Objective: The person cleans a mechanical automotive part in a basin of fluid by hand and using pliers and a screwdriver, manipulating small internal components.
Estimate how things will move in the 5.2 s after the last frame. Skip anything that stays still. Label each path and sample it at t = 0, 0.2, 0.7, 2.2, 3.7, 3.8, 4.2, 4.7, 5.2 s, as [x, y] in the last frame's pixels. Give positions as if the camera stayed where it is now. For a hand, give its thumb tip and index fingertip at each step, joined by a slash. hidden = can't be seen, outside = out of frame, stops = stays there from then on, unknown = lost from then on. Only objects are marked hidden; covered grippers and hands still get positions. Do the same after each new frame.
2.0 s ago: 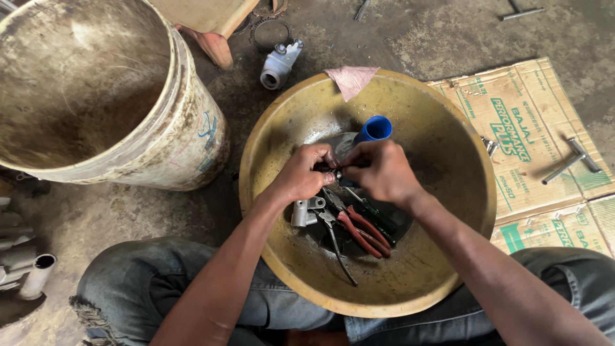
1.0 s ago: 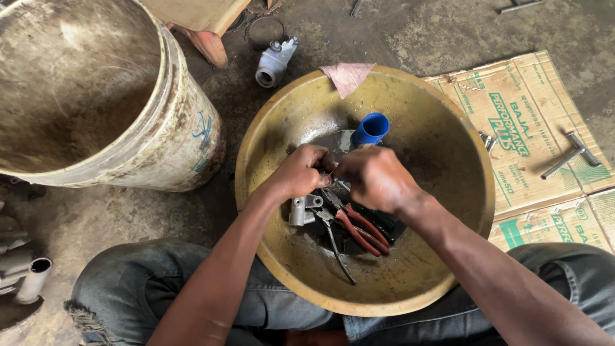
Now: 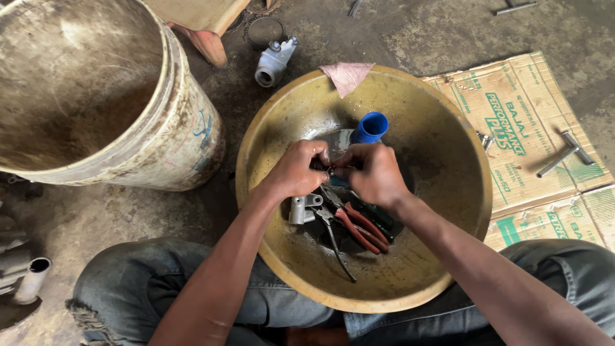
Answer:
small dark scrap of sandpaper: [338, 179] [338, 176] hidden [357, 160] hidden hidden hidden hidden hidden
left hand: [323, 180]/[323, 170] [329, 175]/[326, 168] [328, 184]/[333, 176] [326, 161]/[323, 157] [327, 165]/[329, 158] [318, 169]/[327, 161] [330, 162]/[329, 155] [328, 164]/[327, 157] [328, 166]/[325, 161]
right hand: [345, 173]/[340, 167] [343, 167]/[338, 166] [352, 176]/[342, 167] [349, 169]/[349, 157] [342, 157]/[344, 154] [343, 164]/[343, 162] [343, 155]/[344, 154] [342, 156]/[342, 154] [340, 158]/[339, 156]

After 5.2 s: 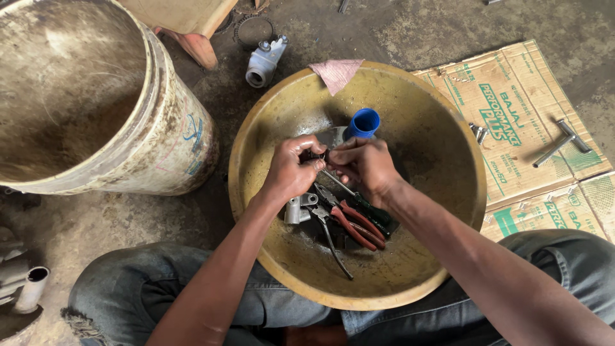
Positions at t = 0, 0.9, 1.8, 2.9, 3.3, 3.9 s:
small metal piston with black seals: [316, 157] [313, 155] [318, 159] [325, 170] [332, 168] [331, 173]
left hand: [323, 165]/[320, 160] [309, 166]/[318, 159] [314, 160]/[317, 151] [339, 162]/[338, 171] [334, 173]/[343, 165] [342, 191]/[341, 151]
right hand: [335, 156]/[334, 154] [333, 159]/[332, 158] [345, 162]/[340, 158] [337, 165]/[325, 162] [382, 168]/[389, 165] [336, 174]/[319, 158]

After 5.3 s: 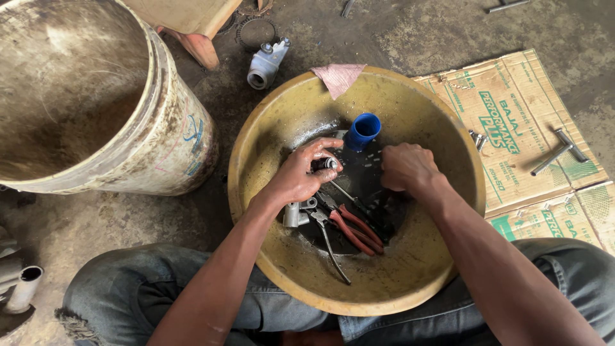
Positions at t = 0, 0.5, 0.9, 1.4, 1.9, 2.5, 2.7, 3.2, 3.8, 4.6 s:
left hand: [337, 175]/[342, 145] [337, 169]/[342, 162] [331, 163]/[337, 150] [340, 176]/[330, 157] [331, 174]/[326, 157] [333, 173]/[327, 160] [335, 176]/[332, 158] [345, 186]/[336, 172] [339, 172]/[323, 165] [334, 185]/[326, 172]
right hand: [390, 184]/[390, 176] [368, 185]/[364, 179] [352, 154]/[344, 151] [344, 167]/[341, 153] [337, 167]/[336, 163] [341, 166]/[340, 161] [342, 165]/[342, 158] [350, 164]/[344, 156] [343, 165]/[342, 153] [342, 172]/[336, 164]

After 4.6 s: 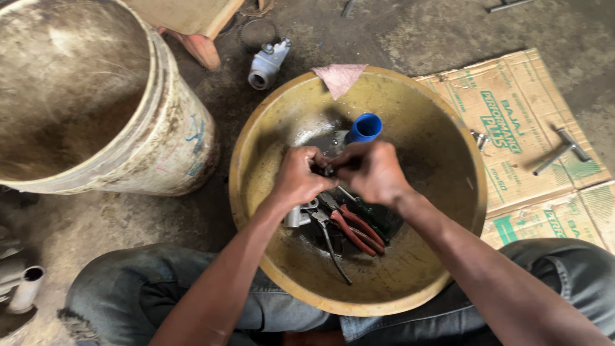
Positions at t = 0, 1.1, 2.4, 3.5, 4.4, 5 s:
small metal piston with black seals: [324, 170] [328, 165] [325, 170] [331, 170] [322, 156] [321, 161]
small dark scrap of sandpaper: hidden [348, 166] [358, 163] [348, 166] [340, 154] [336, 156]
left hand: [334, 186]/[326, 173] [344, 178]/[339, 155] [334, 185]/[334, 174] [341, 182]/[335, 168] [330, 168]/[326, 153] [326, 157]/[323, 160]
right hand: [342, 173]/[336, 165] [345, 167]/[345, 160] [348, 174]/[347, 172] [347, 158]/[345, 154] [345, 162]/[339, 150] [337, 160]/[337, 160]

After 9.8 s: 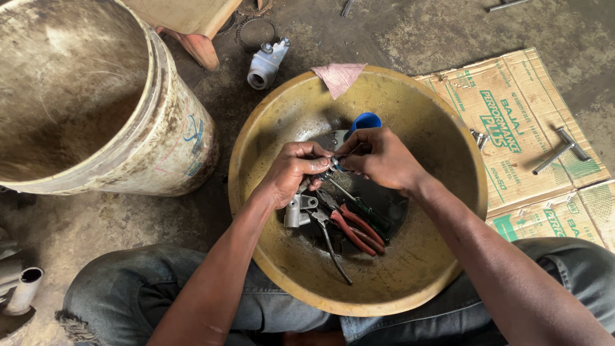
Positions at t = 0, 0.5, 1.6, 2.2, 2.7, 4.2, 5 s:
left hand: [327, 163]/[328, 163] [332, 171]/[333, 176] [329, 158]/[335, 160] [325, 154]/[330, 161] [328, 153]/[334, 160] [320, 152]/[331, 161] [328, 150]/[332, 149]
right hand: [344, 165]/[342, 159] [350, 169]/[341, 161] [393, 182]/[393, 175] [345, 162]/[344, 156] [346, 165]/[337, 154] [352, 160]/[341, 153] [352, 159]/[340, 148]

